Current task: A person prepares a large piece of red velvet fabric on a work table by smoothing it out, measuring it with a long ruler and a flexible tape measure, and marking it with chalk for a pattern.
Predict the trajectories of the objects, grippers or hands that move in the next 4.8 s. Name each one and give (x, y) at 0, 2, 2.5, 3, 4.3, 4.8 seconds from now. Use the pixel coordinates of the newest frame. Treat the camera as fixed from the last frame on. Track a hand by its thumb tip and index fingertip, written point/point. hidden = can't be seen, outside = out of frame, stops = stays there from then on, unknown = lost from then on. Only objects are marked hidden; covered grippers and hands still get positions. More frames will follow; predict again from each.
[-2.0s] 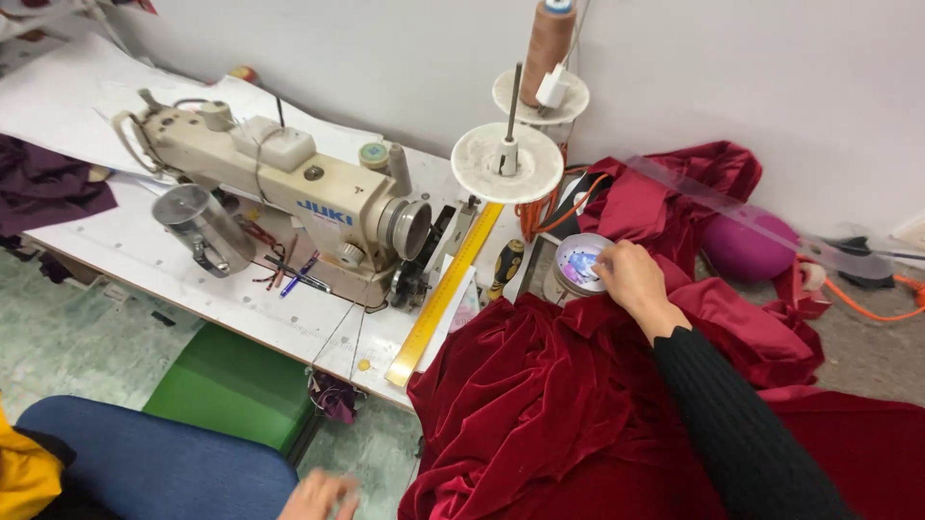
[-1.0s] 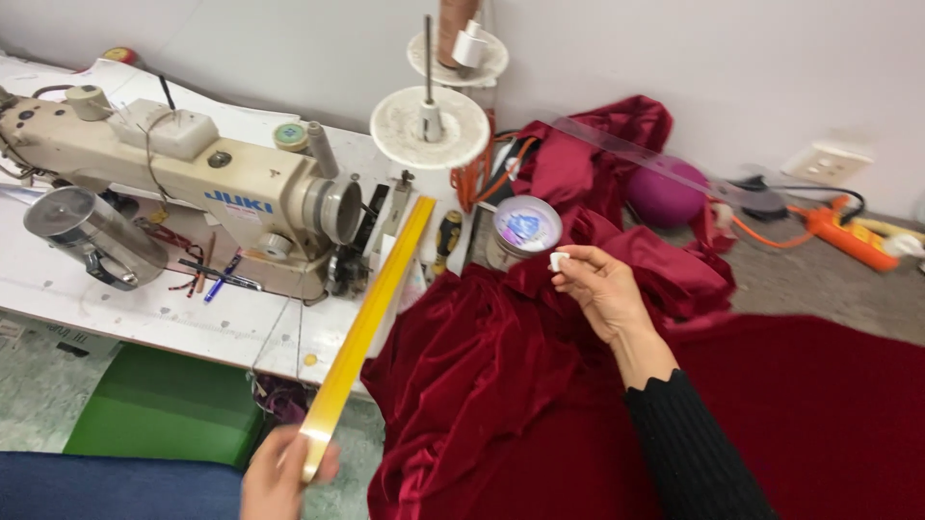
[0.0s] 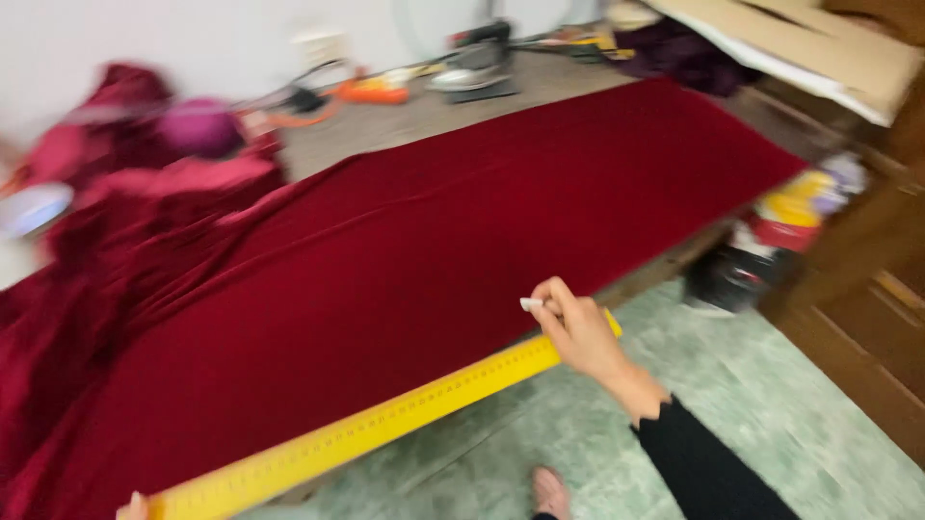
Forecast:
long yellow ruler: (383, 423) hidden hidden (704, 221) (703, 222) (646, 170)
white tailor's chalk: (529, 303) (807, 166) (805, 164) (811, 164) (788, 172) (805, 169)
right hand: (534, 306)/(535, 302) (813, 166)/(809, 165) (811, 164)/(806, 165) (817, 164)/(810, 165) (790, 174)/(786, 171) (811, 168)/(807, 170)

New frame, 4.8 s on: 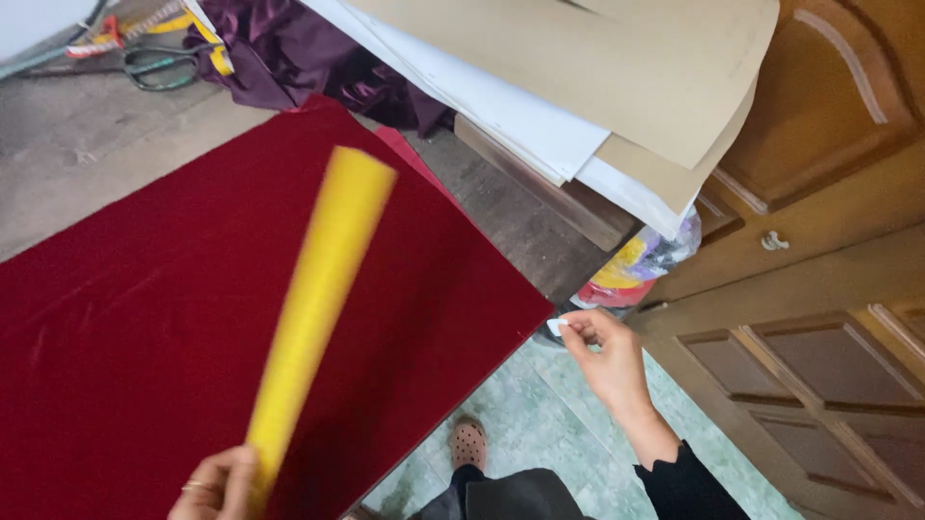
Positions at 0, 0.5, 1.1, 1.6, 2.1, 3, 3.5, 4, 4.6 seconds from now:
long yellow ruler: (303, 329) (181, 341) (184, 231) (163, 183) (161, 191) stops
white tailor's chalk: (556, 326) (541, 298) (475, 195) (477, 191) (481, 202) (477, 197) (463, 183) (404, 189) (396, 180)
white and yellow tape measure: (181, 23) (181, 23) (181, 23) (181, 23) (181, 23) (195, 27) (87, 4) (158, 358) (172, 391)
green-handled scissors: (137, 68) (137, 68) (137, 68) (137, 68) (129, 73) (141, 130) stops
left hand: (247, 455)/(255, 456) (237, 397)/(227, 388) (201, 224)/(197, 235) (214, 166)/(238, 169) (190, 71)/(196, 65) (238, 64)/(217, 80) outside/(10, 9) (222, 466)/(231, 457) (322, 432)/(336, 412)
right hand: (563, 328)/(562, 326) (549, 301)/(549, 305) (481, 195)/(481, 195) (482, 189)/(483, 194) (488, 200)/(489, 203) (483, 196)/(483, 199) (469, 181)/(472, 186) (408, 181)/(408, 177) (343, 358)/(348, 369)

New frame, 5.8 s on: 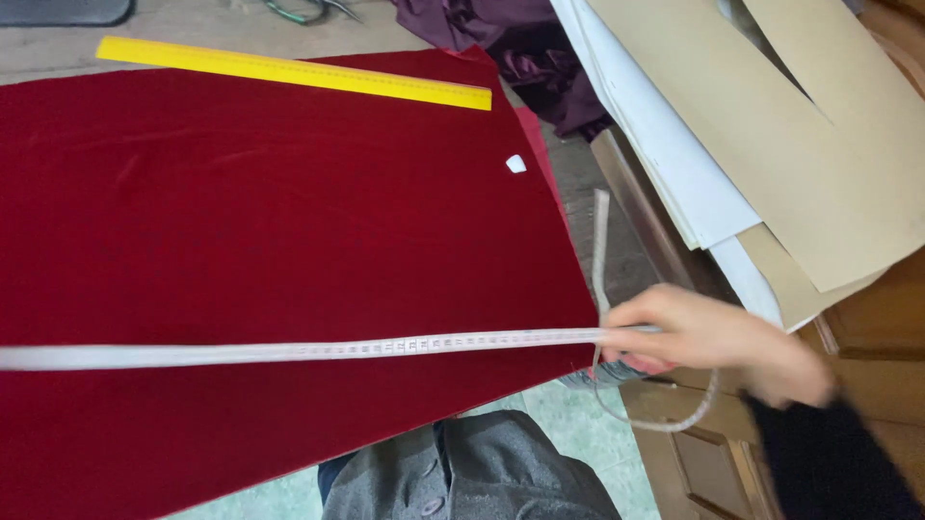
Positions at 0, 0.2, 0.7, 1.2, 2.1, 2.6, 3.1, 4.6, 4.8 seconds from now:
white and yellow tape measure: (332, 350) (396, 319) (416, 324) (431, 334) (405, 409) (349, 421) (404, 410) (406, 452) (402, 454)
left hand: (73, 321)/(129, 290) (291, 324)/(316, 304) (492, 342)/(489, 354) (429, 357)/(412, 382) (380, 411)/(368, 433) (261, 439)/(243, 452) (511, 368)/(511, 341) (502, 373)/(493, 380) (503, 377)/(486, 384)
right hand: (600, 344)/(626, 373) (580, 341)/(599, 372) (633, 339)/(641, 359) (906, 328)/(853, 309) (619, 332)/(629, 340) (616, 330)/(625, 353) (606, 346)/(618, 373) (596, 343)/(601, 347) (590, 349)/(600, 352)

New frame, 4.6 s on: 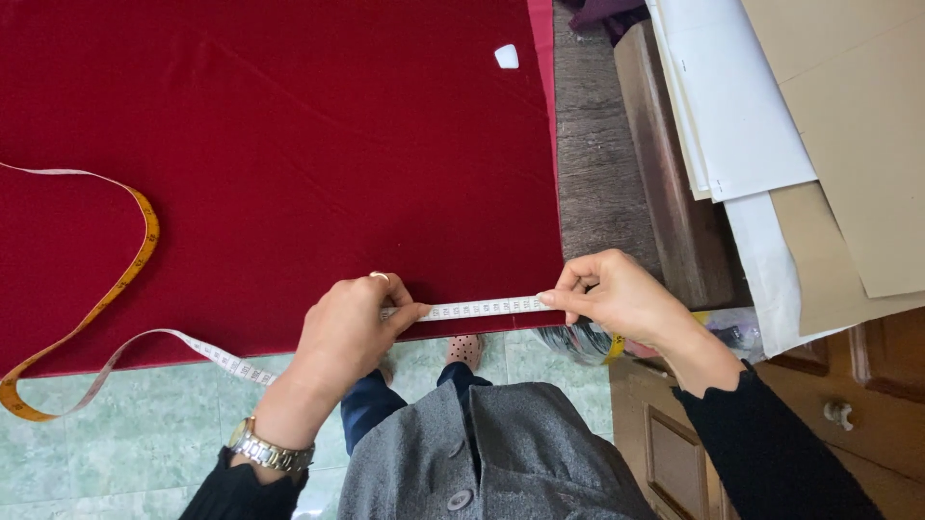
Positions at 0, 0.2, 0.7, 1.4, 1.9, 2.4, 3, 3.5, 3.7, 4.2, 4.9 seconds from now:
right hand: (546, 302)/(553, 309) (539, 308)/(551, 314) (534, 313)/(556, 321) stops

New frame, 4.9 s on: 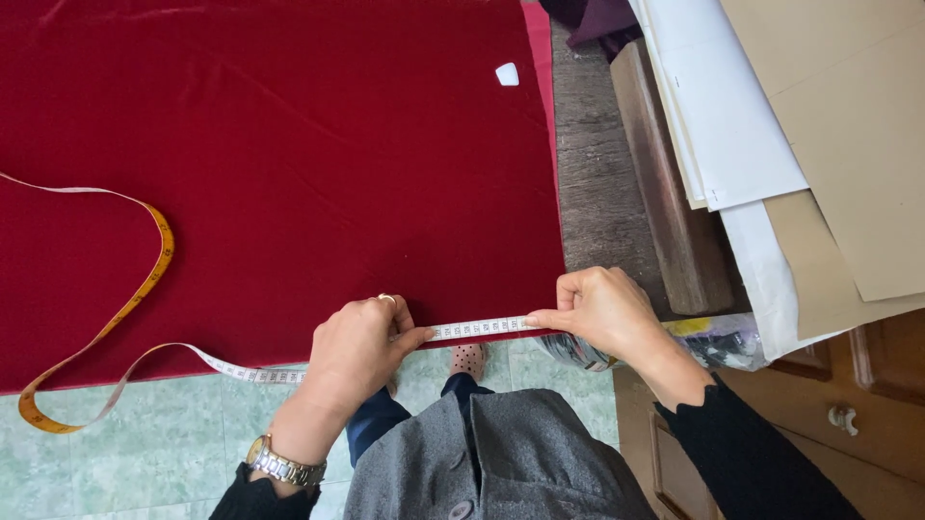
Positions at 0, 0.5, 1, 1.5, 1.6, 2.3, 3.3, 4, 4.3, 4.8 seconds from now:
white and yellow tape measure: (263, 376) (265, 377) (351, 351) (241, 352) (243, 353) (241, 361) (228, 359) (184, 371) (177, 367) (183, 362)
left hand: (423, 335)/(406, 341) (425, 335)/(406, 341) (339, 359)/(318, 365) (131, 367)/(130, 387) (127, 368)/(109, 396) (110, 382)/(78, 405) (94, 380)/(71, 393) (102, 379)/(63, 402) (100, 374)/(64, 393) (103, 370)/(68, 390)
right hand: (533, 323)/(568, 325) (534, 324)/(569, 326) (530, 325)/(574, 326) stops

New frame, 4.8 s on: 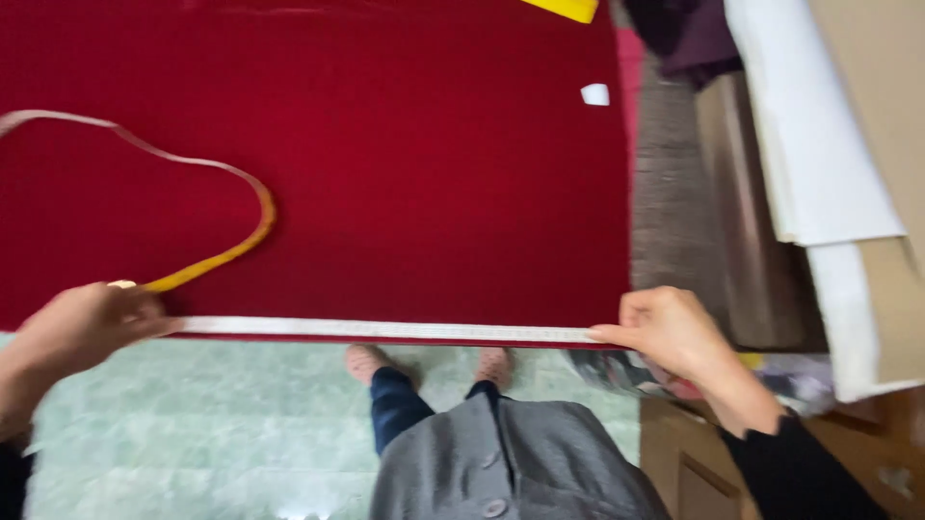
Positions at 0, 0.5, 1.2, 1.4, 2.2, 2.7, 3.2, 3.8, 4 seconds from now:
white and yellow tape measure: (260, 325) (274, 326) (272, 327) (270, 326) (248, 329) (214, 323) (135, 321) (89, 315) (73, 313)
left hand: (181, 324)/(149, 338) (160, 326)/(131, 337) (155, 329)/(131, 335) (157, 330)/(132, 333) (187, 330)/(156, 339) (151, 322)/(123, 321) (65, 321)/(40, 309) (7, 320)/outside outside
right hand: (590, 333)/(637, 341) (587, 331)/(635, 340) (587, 334)/(635, 340) (586, 333)/(635, 340) (591, 335)/(642, 349) (595, 336)/(646, 347) (597, 337)/(649, 345) (616, 333)/(654, 343) (626, 330)/(664, 338)

